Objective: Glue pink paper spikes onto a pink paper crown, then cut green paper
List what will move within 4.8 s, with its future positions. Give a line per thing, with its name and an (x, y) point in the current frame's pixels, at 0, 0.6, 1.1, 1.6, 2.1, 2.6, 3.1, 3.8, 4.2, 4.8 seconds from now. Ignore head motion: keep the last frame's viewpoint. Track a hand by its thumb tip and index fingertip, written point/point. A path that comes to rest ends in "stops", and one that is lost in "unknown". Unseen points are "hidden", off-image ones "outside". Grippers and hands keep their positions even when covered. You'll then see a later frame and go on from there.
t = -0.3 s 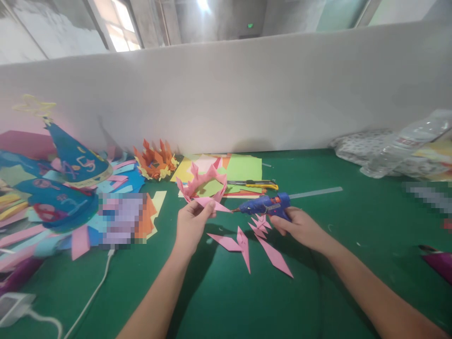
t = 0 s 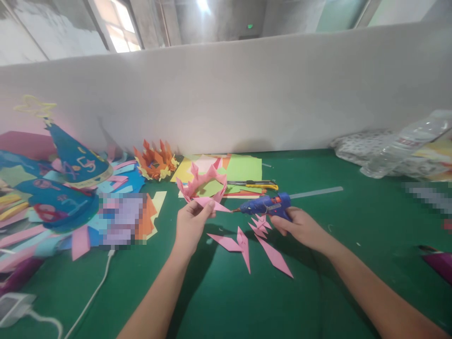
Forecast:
large pink paper spike: (211, 204) (210, 202) (200, 197) (204, 196) (207, 205) (195, 211) (199, 197) (205, 170) (201, 177) (199, 181)
left hand: (214, 202)/(213, 205) (210, 201)/(210, 201) (200, 197)/(202, 193) (205, 201)/(200, 196) (177, 190)/(183, 192) (154, 191)/(163, 197) (188, 206)/(182, 198) (200, 197)/(201, 192) stops
right hand: (269, 216)/(285, 232) (270, 213)/(276, 215) (276, 203)/(280, 207) (251, 198)/(248, 192) (204, 198)/(207, 202) (192, 206)/(196, 209) (197, 191)/(200, 193) (205, 161)/(209, 164) (201, 171)/(204, 175) (200, 176)/(203, 180)

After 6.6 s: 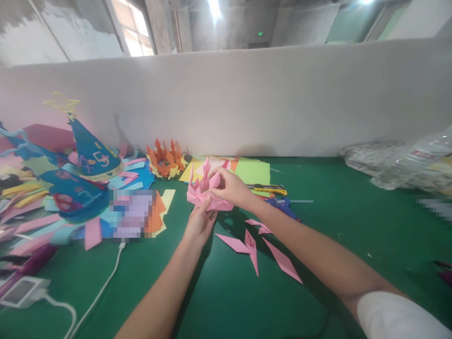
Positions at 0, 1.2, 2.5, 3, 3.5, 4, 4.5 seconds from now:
blue hot glue gun: (280, 205) (280, 205) (280, 205) (280, 205) (288, 206) (296, 192) (280, 200)
small pink paper spike: hidden hidden hidden (254, 224) (254, 224) (252, 225) (241, 211)
left hand: (211, 197)/(209, 193) (210, 197)/(209, 193) (198, 198)/(196, 197) (245, 223)/(245, 215) (243, 226)/(250, 218) (245, 227)/(246, 229) (231, 209)/(230, 206)
right hand: (214, 190)/(209, 180) (211, 194)/(208, 179) (241, 186)/(230, 177) (292, 212)/(302, 220) (296, 217)/(296, 221) (288, 212)/(289, 205) (284, 209)/(285, 221)

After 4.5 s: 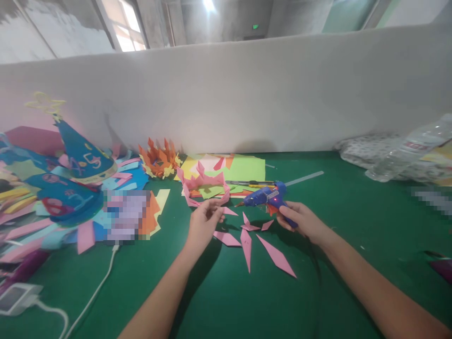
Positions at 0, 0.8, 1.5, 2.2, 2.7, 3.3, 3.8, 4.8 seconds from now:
blue hot glue gun: (268, 198) (267, 201) (263, 206) (264, 207) (264, 207) (264, 207) (264, 208) (272, 197)
right hand: (277, 205)/(278, 218) (277, 214)/(270, 219) (270, 221)/(267, 226) (270, 223)/(267, 228) (271, 223)/(269, 228) (272, 224)/(270, 229) (272, 225)/(267, 228) (281, 200)/(279, 206)

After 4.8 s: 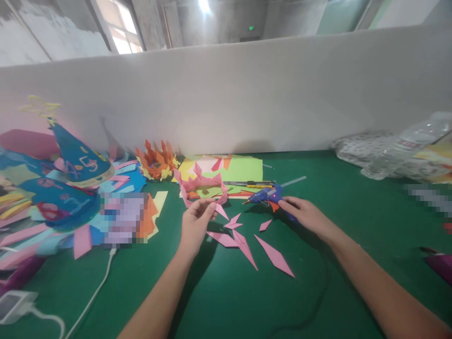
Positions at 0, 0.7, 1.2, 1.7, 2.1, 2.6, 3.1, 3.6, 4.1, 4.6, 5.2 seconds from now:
small pink paper spike: (221, 211) (226, 215) (217, 213) (207, 213) (211, 200) (204, 184) (200, 192) (199, 194) stops
left hand: (217, 203)/(215, 201) (224, 212)/(223, 209) (188, 197)/(195, 199) (177, 208)/(170, 205) (199, 205)/(195, 202) stops
right hand: (278, 200)/(276, 206) (227, 210)/(225, 209) (214, 205)/(215, 207) (205, 206)/(207, 208) (208, 193)/(211, 193) (205, 179)/(206, 182) (204, 187)/(203, 188) (203, 188)/(203, 191) (203, 190)/(202, 192) (202, 192)/(201, 192) (206, 198)/(198, 184)

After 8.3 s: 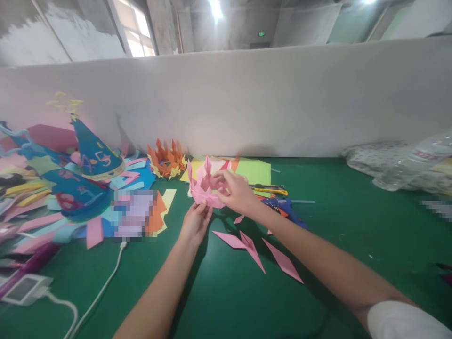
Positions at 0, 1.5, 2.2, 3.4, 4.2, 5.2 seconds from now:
small pink paper spike: hidden (204, 231) (233, 213) stops
left hand: (206, 201)/(204, 199) (203, 230)/(200, 233) (237, 220)/(237, 213) (236, 211)/(234, 212) stops
right hand: (221, 191)/(214, 180) (308, 214)/(307, 214) (287, 218)/(293, 215) (278, 220)/(282, 231) (276, 224)/(285, 238) (276, 224)/(288, 239)

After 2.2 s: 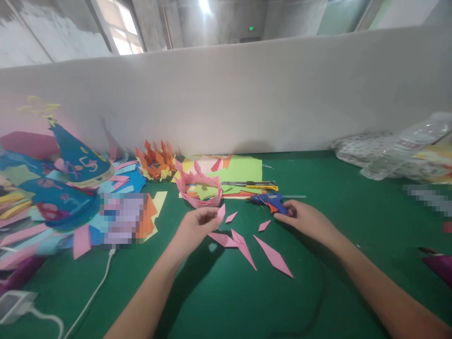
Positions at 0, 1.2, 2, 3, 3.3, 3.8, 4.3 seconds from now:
blue hot glue gun: (272, 202) (266, 204) (262, 209) stops
left hand: (225, 219)/(225, 213) (224, 211)/(224, 212) (226, 212)/(224, 214) (225, 212)/(223, 213) (224, 211)/(222, 213) stops
right hand: (277, 213)/(283, 210) (266, 217)/(271, 227) (264, 221)/(274, 235) stops

